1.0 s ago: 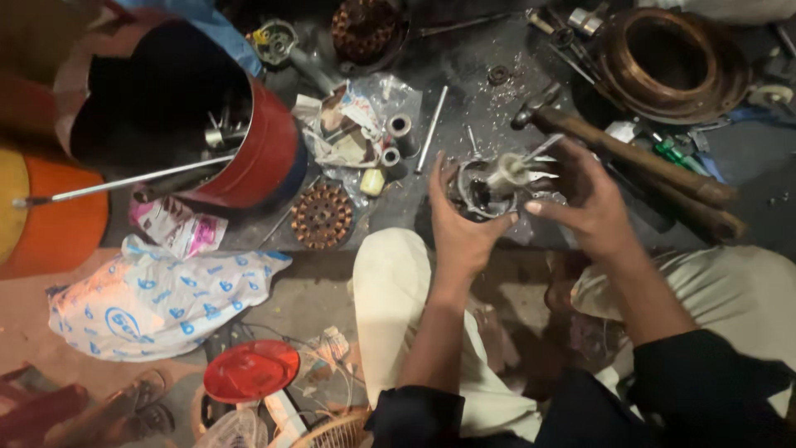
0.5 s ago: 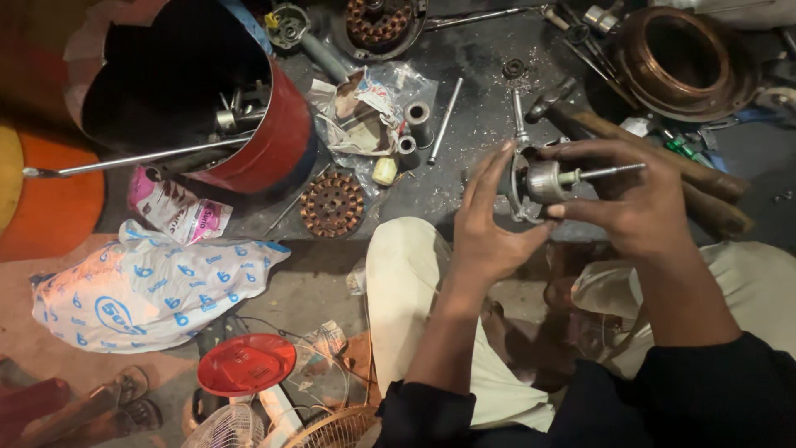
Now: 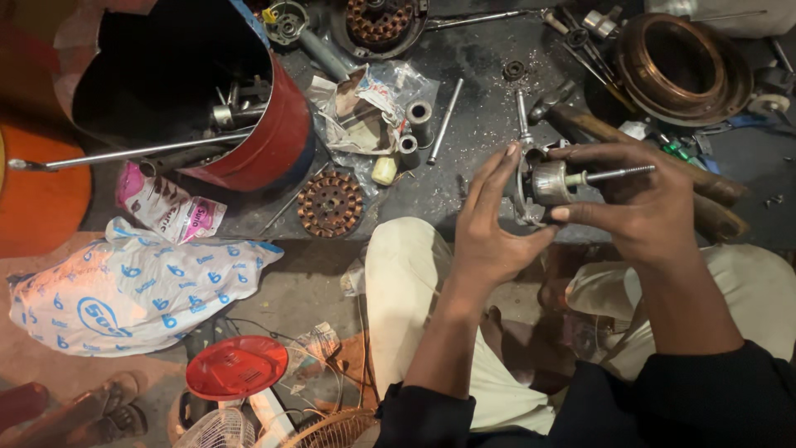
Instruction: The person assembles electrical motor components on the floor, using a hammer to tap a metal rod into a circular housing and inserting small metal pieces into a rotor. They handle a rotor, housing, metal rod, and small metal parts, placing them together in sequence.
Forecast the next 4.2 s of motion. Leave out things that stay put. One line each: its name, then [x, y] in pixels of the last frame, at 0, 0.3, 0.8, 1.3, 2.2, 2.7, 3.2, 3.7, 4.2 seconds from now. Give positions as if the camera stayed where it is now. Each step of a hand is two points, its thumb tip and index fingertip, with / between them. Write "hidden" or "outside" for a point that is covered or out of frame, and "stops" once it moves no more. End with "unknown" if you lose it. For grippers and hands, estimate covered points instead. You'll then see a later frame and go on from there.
rotor with steel shaft: [552, 182] [552, 184] [550, 185] [548, 182] [544, 178] [542, 177] [542, 177] [563, 165] [707, 135]
round metal motor housing: [529, 190] [528, 191] [527, 192] [525, 190] [525, 188] [526, 187] [526, 187] [527, 187] [503, 178]
left hand: [554, 225]/[516, 149] [551, 225]/[514, 152] [550, 230]/[514, 154] [550, 225]/[511, 153] [556, 219]/[504, 154] [568, 221]/[499, 166] [567, 222]/[499, 168] [565, 224]/[502, 164] [533, 205]/[479, 157]
right hand: [557, 212]/[573, 157] [554, 212]/[568, 159] [554, 213]/[567, 157] [552, 210]/[566, 154] [580, 155]/[587, 147] [569, 148]/[597, 131] [567, 154]/[596, 132] [557, 180]/[580, 129] [742, 114]/[748, 102]

